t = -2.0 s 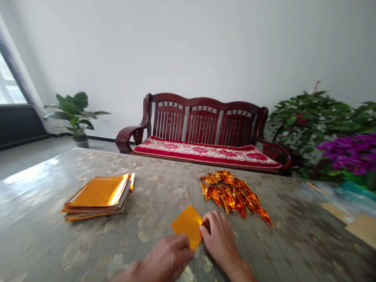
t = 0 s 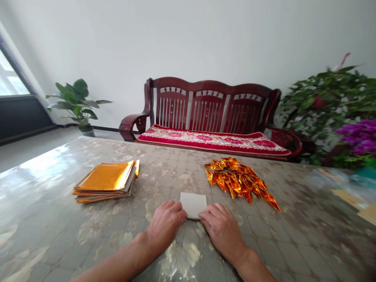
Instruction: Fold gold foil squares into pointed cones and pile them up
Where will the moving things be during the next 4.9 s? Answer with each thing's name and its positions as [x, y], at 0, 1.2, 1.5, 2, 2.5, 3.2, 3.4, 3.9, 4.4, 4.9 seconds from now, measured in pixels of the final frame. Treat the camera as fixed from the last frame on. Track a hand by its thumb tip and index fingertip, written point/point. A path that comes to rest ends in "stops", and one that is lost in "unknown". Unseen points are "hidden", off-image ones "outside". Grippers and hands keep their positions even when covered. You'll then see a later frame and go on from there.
left hand: [185, 217]/[182, 222] [185, 205]/[179, 211] [184, 203]/[178, 210] [184, 204]/[178, 210] [186, 204]/[178, 208] [185, 207]/[182, 206] [185, 217]/[185, 217] [183, 225]/[191, 214] [185, 226]/[191, 216] [180, 227]/[187, 213]
right hand: [202, 218]/[199, 219] [202, 209]/[204, 214] [202, 208]/[203, 212] [202, 209]/[203, 212] [201, 209]/[203, 211] [202, 210]/[202, 207] [202, 209]/[202, 205] [206, 209]/[204, 202] [197, 218]/[193, 214] [210, 217]/[202, 215]

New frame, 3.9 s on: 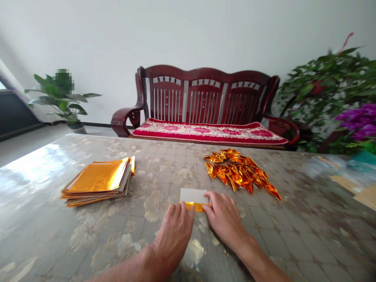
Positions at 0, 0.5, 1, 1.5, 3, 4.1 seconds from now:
small gold foil square: [194, 200] [193, 198] [193, 201] [187, 204] [187, 212] [190, 207]
left hand: [185, 222]/[192, 210] [186, 222]/[192, 212] [181, 223]/[188, 208] [180, 201]/[182, 198] [185, 202]/[194, 189] [183, 218]/[184, 215]
right hand: [207, 204]/[205, 197] [199, 213]/[194, 209] [212, 212]/[203, 210] [193, 229]/[186, 233] [198, 212]/[190, 202] [203, 214]/[197, 213]

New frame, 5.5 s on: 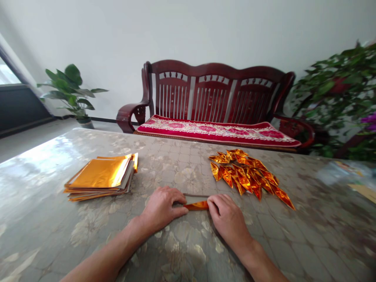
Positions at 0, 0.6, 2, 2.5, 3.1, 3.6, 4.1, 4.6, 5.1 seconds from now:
left hand: [187, 208]/[187, 207] [187, 202]/[186, 207] [184, 202]/[183, 207] [183, 199]/[182, 206] [184, 201]/[182, 199] [186, 200]/[184, 202] [197, 216]/[203, 209] [195, 219]/[204, 211] [194, 219]/[203, 210]
right hand: [211, 200]/[209, 206] [212, 198]/[210, 204] [214, 199]/[215, 205] [215, 200]/[215, 206] [215, 200]/[215, 206] [215, 200]/[215, 204] [215, 200]/[215, 205] [215, 202]/[216, 203] [208, 210]/[203, 211]

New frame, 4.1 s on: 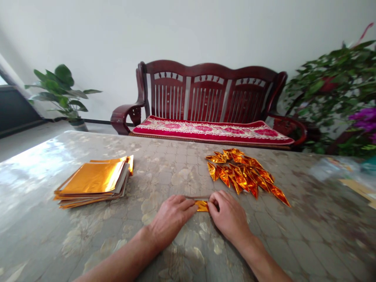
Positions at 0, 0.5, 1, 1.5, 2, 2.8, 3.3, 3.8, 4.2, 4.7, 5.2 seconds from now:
left hand: [195, 218]/[201, 210] [193, 221]/[201, 212] [192, 220]/[200, 212] [186, 221]/[193, 210] [190, 223]/[194, 218] [183, 228]/[186, 226] [184, 224]/[188, 223] [184, 216]/[191, 218] [184, 214]/[190, 217] [191, 220]/[184, 220] [190, 214]/[184, 218]
right hand: [213, 201]/[213, 205] [213, 202]/[213, 203] [206, 211]/[201, 212] [210, 215]/[203, 216] [223, 208]/[214, 208] [201, 214]/[198, 218] [208, 208]/[203, 203] [203, 213]/[199, 212] [203, 214]/[202, 219] [200, 215]/[200, 220] [198, 212]/[198, 218]

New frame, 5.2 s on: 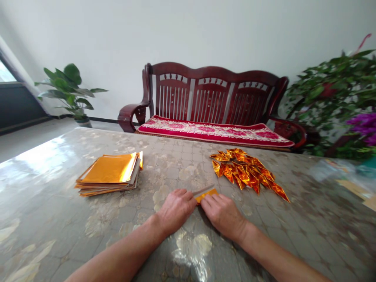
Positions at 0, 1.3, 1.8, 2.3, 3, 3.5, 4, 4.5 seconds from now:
small gold foil square: [204, 194] [196, 196] stops
left hand: [198, 205]/[192, 209] [187, 193]/[189, 192] [185, 195]/[187, 197] [185, 195]/[187, 197] [186, 196]/[187, 198] [188, 195]/[187, 198] [187, 195]/[187, 198] [191, 194]/[189, 196]
right hand: [206, 204]/[205, 209] [200, 198]/[201, 202] [198, 196]/[200, 202] [200, 196]/[201, 200] [201, 196]/[201, 200] stops

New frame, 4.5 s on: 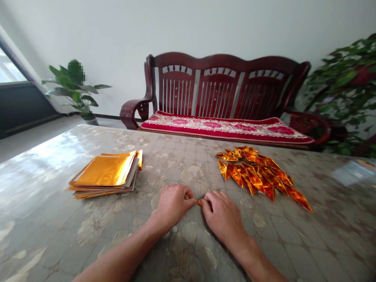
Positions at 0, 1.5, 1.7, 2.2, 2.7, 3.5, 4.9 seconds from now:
small gold foil square: [200, 202] [202, 202] [202, 202] [202, 202] [201, 202] [205, 204] [211, 198]
left hand: [193, 199]/[192, 201] [193, 198]/[191, 202] [193, 198]/[191, 202] [193, 198]/[191, 202] [192, 198]/[191, 197] [201, 218]/[204, 212] [205, 223]/[212, 221]
right hand: [207, 199]/[207, 207] [210, 203]/[207, 198] [209, 202]/[206, 198] [209, 202]/[208, 200] [209, 202]/[207, 199] [213, 203]/[208, 201] [228, 194]/[224, 195]

